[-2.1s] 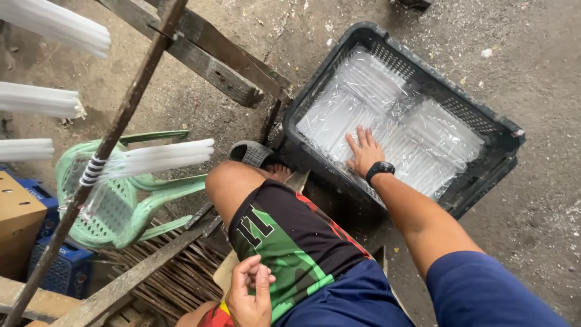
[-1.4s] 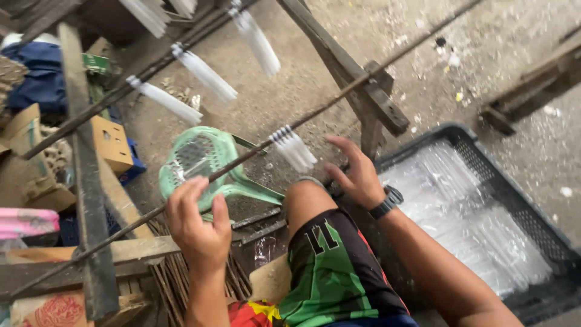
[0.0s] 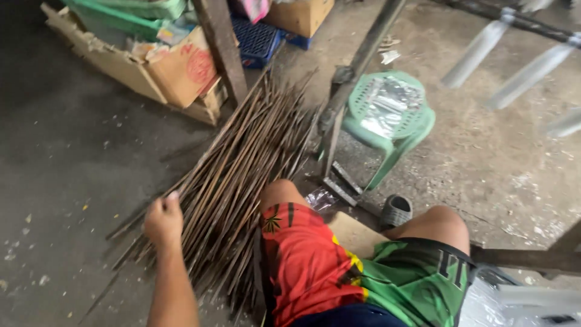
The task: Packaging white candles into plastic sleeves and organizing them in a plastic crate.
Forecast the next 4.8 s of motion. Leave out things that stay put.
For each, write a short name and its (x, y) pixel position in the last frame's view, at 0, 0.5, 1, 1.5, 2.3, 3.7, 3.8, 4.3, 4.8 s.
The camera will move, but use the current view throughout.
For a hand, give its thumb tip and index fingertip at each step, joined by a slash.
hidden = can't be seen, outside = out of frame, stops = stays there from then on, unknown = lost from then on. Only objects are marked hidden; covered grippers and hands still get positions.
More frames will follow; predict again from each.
thin wooden rod: (213, 150) (231, 143) hidden hidden hidden hidden hidden hidden hidden
bunch of white candles: hidden (401, 210) (390, 193) (385, 190) (364, 167) (375, 204) (374, 215) (380, 198) (385, 237)
clear plastic sleeve: hidden hidden hidden (396, 102) (416, 136) (428, 202) (431, 203) (406, 200) (423, 202)
left hand: (171, 194)/(167, 207) (385, 229)/(376, 187) (383, 198)/(374, 197) (375, 194)/(366, 195) (374, 177)/(371, 180) (397, 221)/(393, 224) (393, 232)/(390, 236) (398, 222)/(393, 223) (393, 259)/(390, 261)

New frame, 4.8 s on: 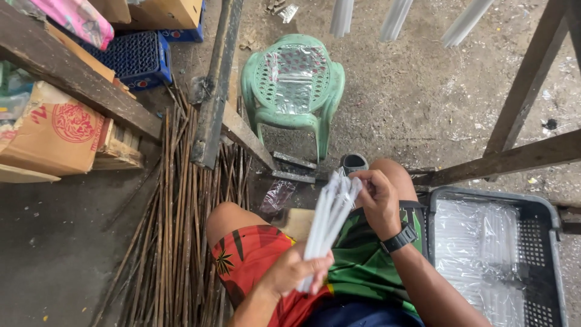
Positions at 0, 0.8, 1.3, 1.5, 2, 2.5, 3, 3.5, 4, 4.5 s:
bunch of white candles: (327, 229) (324, 237) (319, 233) (337, 219) (370, 215) outside outside outside outside outside
clear plastic sleeve: (343, 183) (340, 190) (328, 192) (346, 205) (400, 223) outside outside outside outside outside
left hand: (331, 262)/(331, 263) (331, 245)/(329, 236) (326, 239)/(330, 233) (335, 240)/(338, 234) (317, 210)/(321, 200) (366, 276)/(370, 261) (401, 281)/(392, 280) (433, 268)/(415, 269) (429, 252)/(409, 259) (441, 266)/(432, 265)
right hand: (356, 182)/(352, 179) (344, 193)/(338, 188) (335, 208)/(328, 203) (321, 225)/(315, 228) (341, 238)/(335, 243) (414, 226)/(404, 206) (465, 238)/(442, 213) (476, 240)/(457, 221) (471, 244)/(440, 223) (481, 260)/(466, 246)

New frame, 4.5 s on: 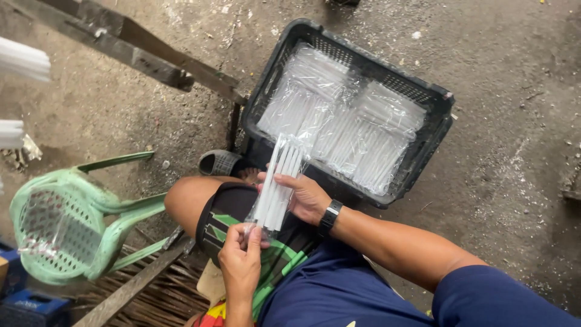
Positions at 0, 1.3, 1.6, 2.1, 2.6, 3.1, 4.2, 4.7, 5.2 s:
bunch of white candles: (277, 184) (374, 176) (372, 153) (355, 143) (327, 125) (327, 125) hidden hidden hidden
clear plastic sleeve: (278, 188) (372, 178) (371, 156) (354, 146) (327, 125) (327, 125) hidden hidden hidden
bunch of white candles: (24, 59) (24, 59) (24, 59) (24, 59) (24, 59) (24, 59) (24, 59) (24, 59) (73, 12)
left hand: (256, 228)/(255, 232) (239, 240)/(244, 239) (240, 236)/(244, 234) (240, 234)/(245, 232) (239, 231)/(243, 229) (243, 226)/(246, 223) (232, 235)/(237, 234) unknown
right hand: (274, 177)/(267, 171) (351, 175)/(343, 173) (352, 157)/(342, 156) (346, 149)/(362, 149) (348, 132)/(352, 124) (316, 156)/(319, 127) (305, 135)/(298, 126) outside outside

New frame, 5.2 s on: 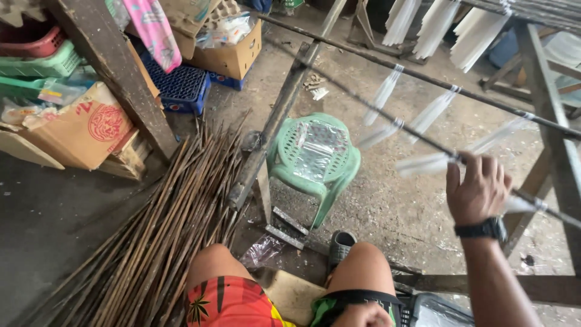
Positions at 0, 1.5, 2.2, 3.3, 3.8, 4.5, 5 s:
thin wooden rod: (427, 142) (414, 198) (401, 191) stops
bunch of white candles: (379, 135) (233, 221) (296, 283) hidden hidden (312, 288) (316, 280)
clear plastic sleeve: hidden hidden (311, 153) hidden hidden (341, 307) (360, 306)
bunch of white candles: (423, 164) hidden (398, 202) stops
bunch of white candles: (519, 205) (470, 234) stops
left hand: outside (259, 251)/(261, 231) (297, 264)/(294, 268) unknown
right hand: (453, 160)/(461, 157) (454, 217)/(456, 206) (312, 166)/(309, 164) unknown

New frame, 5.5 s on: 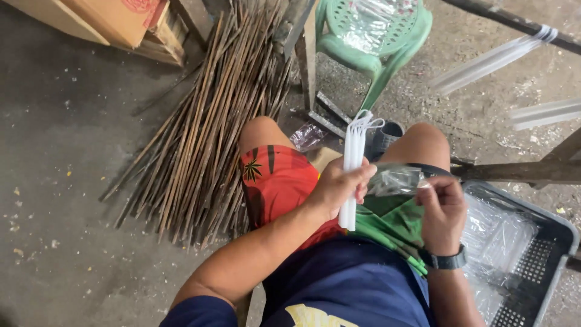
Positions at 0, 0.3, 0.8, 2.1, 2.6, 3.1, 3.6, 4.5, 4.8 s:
bunch of white candles: (352, 174) (352, 210) (492, 209) (395, 140) (444, 131) outside outside outside outside
clear plastic sleeve: (396, 182) (413, 179) (421, 152) (405, 127) (439, 133) outside outside outside outside
left hand: (376, 168)/(370, 172) (376, 221)/(368, 227) (385, 231)/(373, 231) (357, 143)/(356, 151) (361, 174)/(369, 168) (393, 228)/(392, 218) (409, 227)/(383, 224) (414, 225)/(393, 221) (409, 230)/(392, 224)
right hand: (423, 183)/(426, 183) (445, 174)/(445, 176) (419, 171)/(424, 165) (367, 155)/(367, 153) (401, 178)/(388, 170) (440, 184)/(426, 164) (466, 191)/(448, 168) (465, 196)/(457, 178) (470, 204)/(446, 180)

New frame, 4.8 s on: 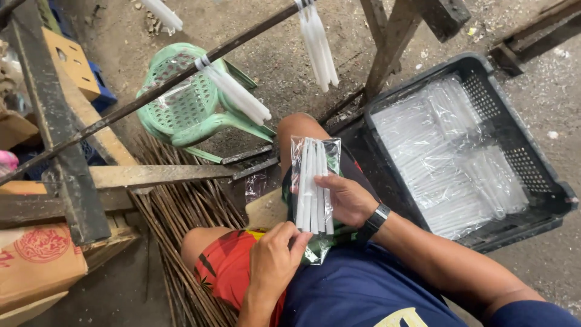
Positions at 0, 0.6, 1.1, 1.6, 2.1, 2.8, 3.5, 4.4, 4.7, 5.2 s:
bunch of white candles: (313, 186) (476, 151) (484, 183) (474, 171) (474, 171) (474, 171) (474, 171) hidden hidden hidden
clear plastic sleeve: (314, 195) (471, 159) (479, 186) (474, 171) (474, 171) (474, 171) (474, 171) hidden hidden hidden
bunch of white candles: (236, 94) (236, 94) (236, 94) (236, 94) (236, 94) (236, 94) (236, 94) (236, 94) (236, 94) (245, 126)
left hand: (310, 234)/(295, 243) (315, 233)/(310, 230) (337, 231)/(331, 227) (336, 232)/(330, 226) (341, 231)/(333, 223) (348, 228)/(340, 221) (351, 227)/(342, 220) (347, 226)/(336, 218) (246, 135)/(222, 124) (246, 112)/(249, 121)
right hand: (317, 180)/(299, 172) (420, 161)/(391, 152) (463, 184)/(456, 186) (434, 190)/(447, 166) (418, 194)/(436, 174) (421, 190)/(445, 166) (419, 190)/(442, 165) (381, 151)/(380, 142) (276, 90)/(273, 71) (225, 63)/(217, 51)

